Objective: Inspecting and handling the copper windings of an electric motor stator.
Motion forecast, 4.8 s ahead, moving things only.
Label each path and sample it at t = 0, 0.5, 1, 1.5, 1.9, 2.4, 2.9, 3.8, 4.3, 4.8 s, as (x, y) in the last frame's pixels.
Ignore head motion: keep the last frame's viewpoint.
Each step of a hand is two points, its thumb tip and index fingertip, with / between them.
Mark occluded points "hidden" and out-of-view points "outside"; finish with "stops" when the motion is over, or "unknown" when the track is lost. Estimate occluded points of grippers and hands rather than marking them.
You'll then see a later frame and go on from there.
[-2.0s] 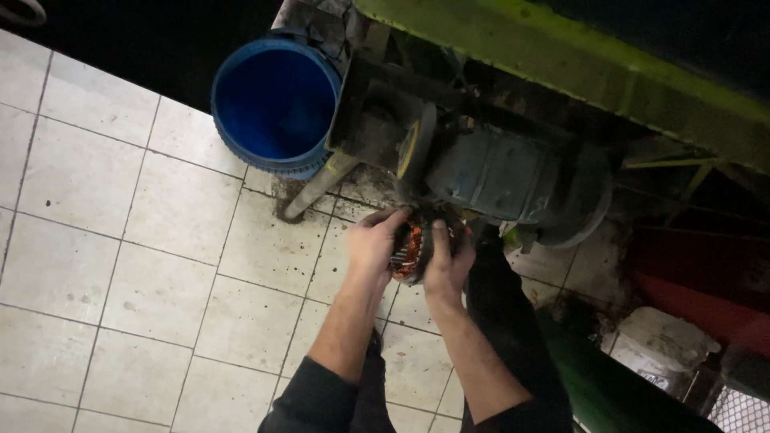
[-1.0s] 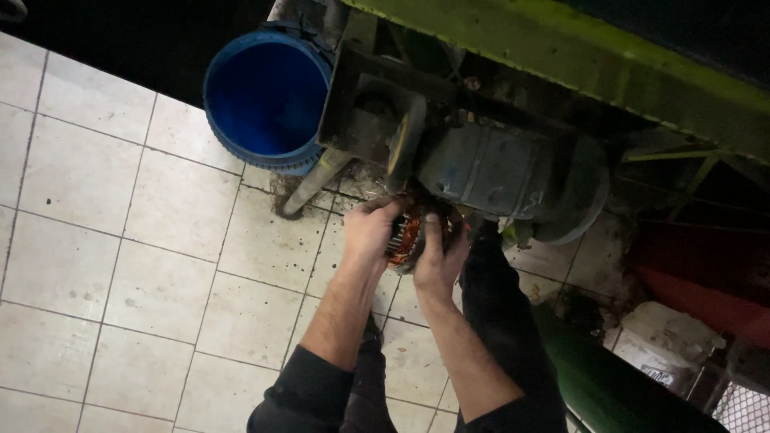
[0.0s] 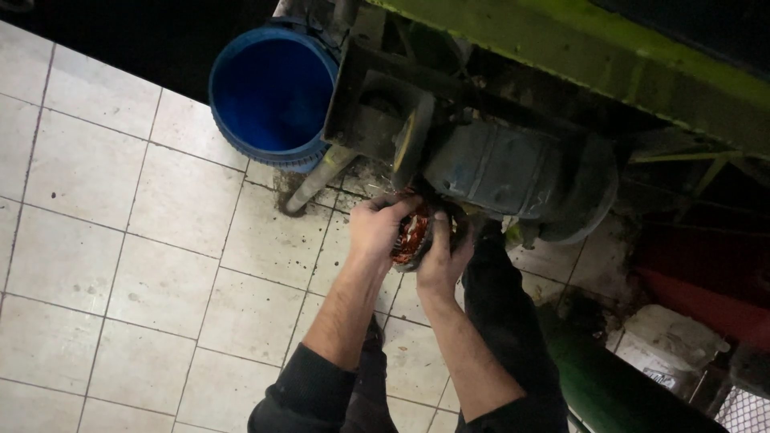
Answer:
copper-wound motor stator ring: (423, 235) (423, 235) (425, 234) (423, 234) (420, 233) (419, 235) (419, 235) (420, 231) (422, 231) (381, 246)
left hand: (411, 200)/(412, 200) (411, 200)/(412, 199) (414, 202)/(415, 201) (414, 203)/(412, 201) (410, 203)/(410, 202) (409, 203)/(408, 199) (411, 202)/(410, 201) (414, 202)/(412, 201) (416, 204)/(412, 202) (344, 234)/(334, 226)
right hand: (440, 217)/(453, 204) (441, 216)/(452, 205) (443, 216)/(452, 204) (441, 216)/(448, 205) (438, 216)/(445, 204) (437, 216)/(444, 203) (438, 215)/(443, 202) (442, 214)/(446, 202) (442, 214)/(446, 205) (429, 228)/(411, 223)

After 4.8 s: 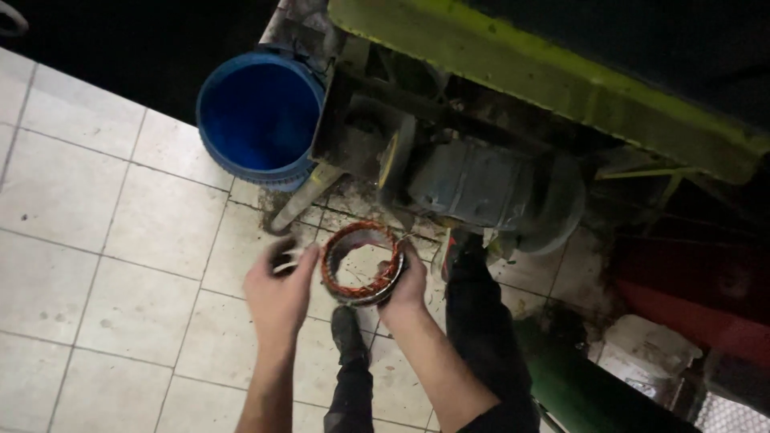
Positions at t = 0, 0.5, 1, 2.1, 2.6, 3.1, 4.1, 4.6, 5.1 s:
copper-wound motor stator ring: (362, 263) (346, 289) (346, 265) (334, 232) (326, 234) (331, 232) (330, 234) (331, 236) (323, 259)
left hand: (325, 251)/(315, 244) (308, 279)/(308, 256) (306, 234)/(330, 233) (299, 190)/(312, 189) (291, 194)/(312, 192) (295, 191)/(316, 191) (295, 195)/(313, 197) (296, 202)/(308, 199) (281, 231)/(297, 231)
right hand: (408, 245)/(390, 240) (385, 241)/(356, 241) (389, 235)/(376, 233) (380, 218)/(373, 212) (373, 218)/(371, 213) (379, 217)/(378, 210) (378, 214)/(378, 210) (380, 217)/(377, 212) (362, 231)/(367, 221)

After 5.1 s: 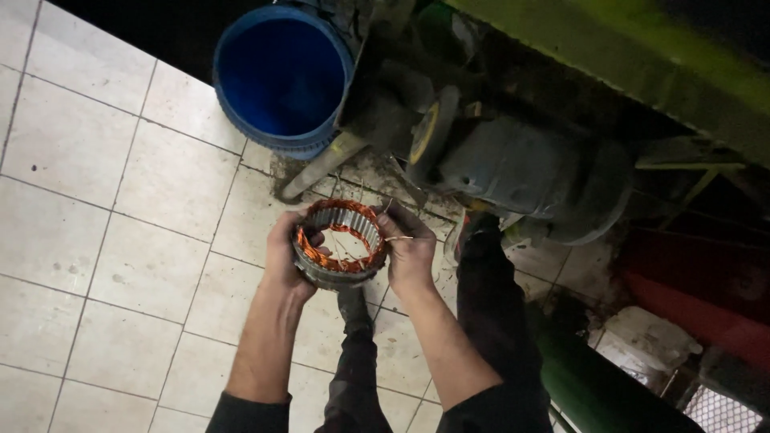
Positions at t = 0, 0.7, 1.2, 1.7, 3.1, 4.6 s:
copper-wound motor stator ring: (340, 243) (360, 234) (366, 226) (358, 221) (353, 219) (400, 255)
left hand: (298, 211)/(314, 211) (322, 216)/(319, 203) (332, 204)/(328, 195) (325, 198)/(319, 182) (320, 196)/(316, 186) (398, 211)/(400, 194)
right hand: (384, 216)/(388, 205) (437, 213)/(414, 205) (404, 200)/(409, 192) (395, 197)/(398, 190) (394, 196)/(396, 192) (429, 216)/(412, 216)

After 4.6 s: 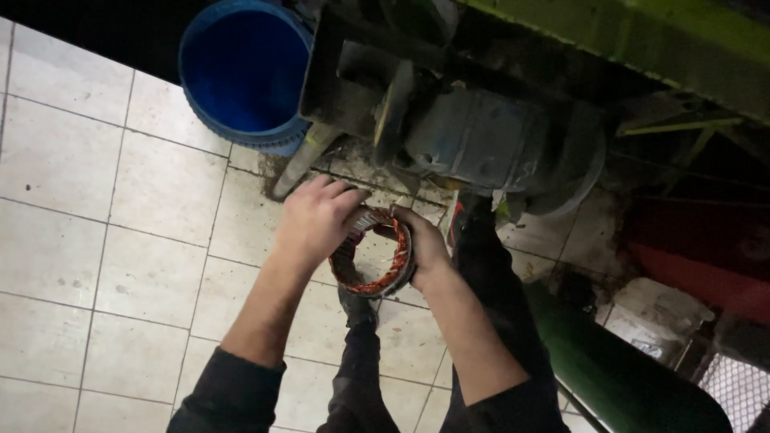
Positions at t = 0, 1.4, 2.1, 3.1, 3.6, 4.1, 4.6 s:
copper-wound motor stator ring: (372, 251) (367, 238) (366, 236) (370, 236) (371, 233) (359, 234) (370, 227)
left hand: (361, 208)/(361, 190) (371, 196)/(369, 193) (376, 199)/(377, 196) (381, 202)/(383, 200) (383, 201)/(382, 199) (363, 196)/(363, 194) (368, 193)/(361, 191)
right hand: (402, 210)/(385, 212) (401, 205)/(389, 202) (403, 208)/(391, 201) (407, 207)/(393, 199) (410, 204)/(394, 197) (393, 204)/(386, 196) (395, 208)/(393, 199)

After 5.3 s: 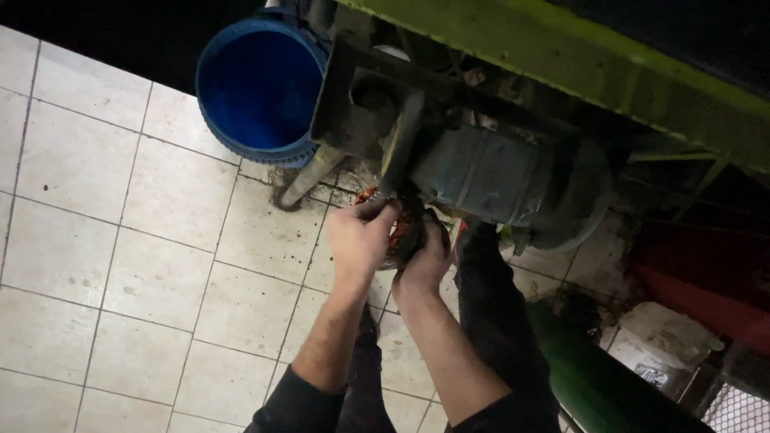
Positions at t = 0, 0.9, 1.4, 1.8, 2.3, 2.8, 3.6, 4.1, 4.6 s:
copper-wound motor stator ring: (392, 230) (379, 233) (359, 263) (344, 277) (343, 285) (346, 265) (334, 244) (340, 240) (339, 263)
left hand: (395, 204)/(386, 200) (394, 221)/(388, 209) (308, 242)/(292, 197) (316, 258)/(341, 242) (313, 265)/(329, 267) (314, 236)/(321, 244) (306, 214)/(316, 221) (311, 211)/(326, 208) (314, 239)/(321, 242)
right hand: (430, 217)/(421, 202) (427, 217)/(408, 206) (405, 223)/(378, 227) (383, 229)/(373, 222) (372, 228)/(366, 221) (383, 225)/(385, 218) (377, 209)/(382, 205) (389, 207)/(387, 202) (376, 221)/(379, 212)

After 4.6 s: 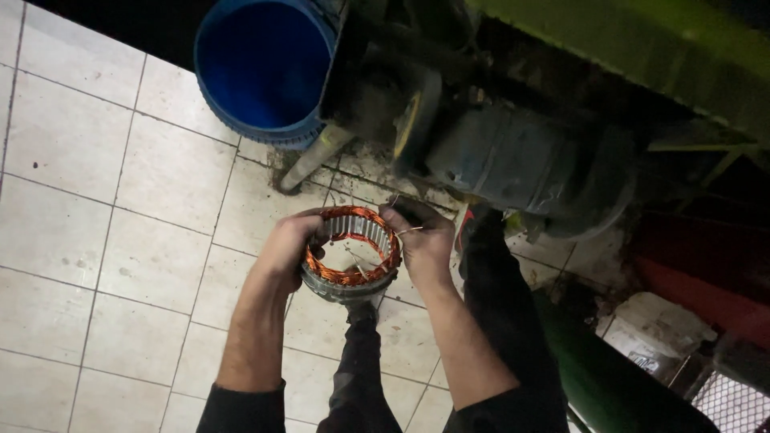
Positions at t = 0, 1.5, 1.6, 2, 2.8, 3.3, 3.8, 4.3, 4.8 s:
copper-wound motor stator ring: (349, 253) (352, 215) (352, 214) (353, 214) (353, 214) (350, 213) (350, 216) (351, 239) (393, 241)
left hand: (322, 227)/(329, 230) (329, 200)/(323, 171) (329, 199)/(322, 169) (329, 203)/(322, 169) (329, 201)/(321, 168) (326, 201)/(320, 168) (324, 202)/(321, 171) (316, 230)/(317, 202) (331, 205)/(316, 191)
right hand: (388, 210)/(391, 200) (393, 188)/(390, 182) (393, 187)/(390, 182) (393, 185)/(387, 183) (394, 184)/(387, 180) (394, 184)/(385, 180) (393, 186)/(383, 184) (411, 194)/(390, 188) (431, 199)/(419, 205)

